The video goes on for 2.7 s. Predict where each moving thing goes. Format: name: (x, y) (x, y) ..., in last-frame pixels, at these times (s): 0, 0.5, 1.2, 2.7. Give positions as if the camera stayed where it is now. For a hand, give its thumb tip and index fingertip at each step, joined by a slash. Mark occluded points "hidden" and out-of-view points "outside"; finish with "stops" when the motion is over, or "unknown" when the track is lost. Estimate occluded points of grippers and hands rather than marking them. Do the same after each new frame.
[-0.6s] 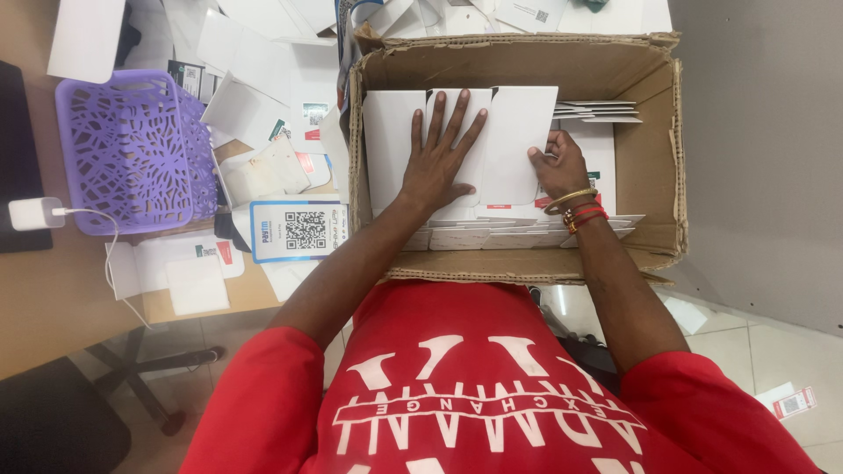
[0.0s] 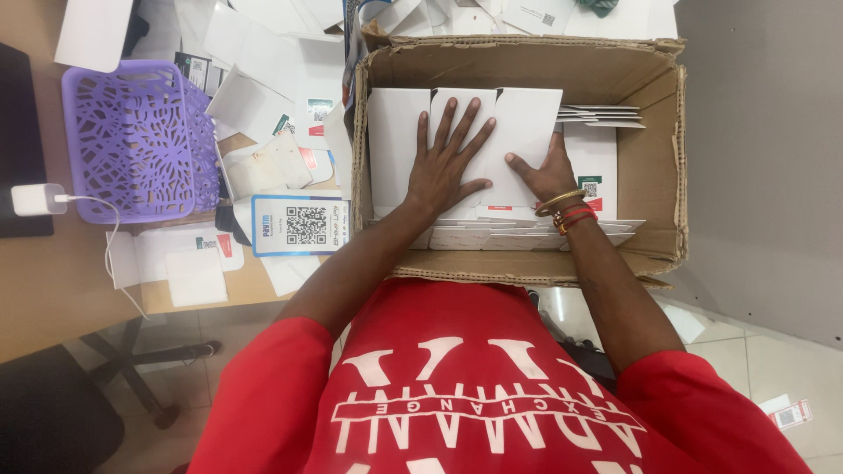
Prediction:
left hand: (490, 192)/(492, 122) (493, 189)/(492, 122) (491, 189)/(492, 123) (251, 106)/(232, 92)
right hand: (508, 157)/(539, 126) (505, 156)/(540, 128) (506, 157)/(538, 133) (601, 156)/(607, 159)

